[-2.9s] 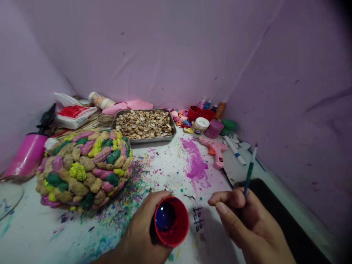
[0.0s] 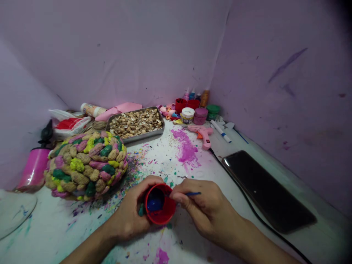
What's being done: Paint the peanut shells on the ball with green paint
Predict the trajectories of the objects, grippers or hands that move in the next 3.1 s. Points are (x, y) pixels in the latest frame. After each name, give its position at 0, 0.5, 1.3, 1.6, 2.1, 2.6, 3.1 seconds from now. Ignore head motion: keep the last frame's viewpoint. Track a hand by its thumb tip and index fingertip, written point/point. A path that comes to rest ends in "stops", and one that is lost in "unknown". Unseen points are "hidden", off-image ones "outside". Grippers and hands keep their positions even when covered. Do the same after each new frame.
thin blue paintbrush: (181, 195) (192, 175) (181, 191) (181, 196) (187, 199) (190, 197) (188, 203)
left hand: (167, 220)/(165, 188) (165, 219)/(165, 185) (169, 213)/(166, 184) (169, 215)/(166, 185) (161, 215)/(167, 190) (164, 214)/(165, 187) (148, 222)/(165, 193)
right hand: (174, 197)/(167, 207) (199, 164)/(193, 174) (176, 193)/(170, 201) (174, 198)/(169, 208) (184, 200)/(179, 209) (185, 198)/(177, 205) (184, 203)/(179, 216)

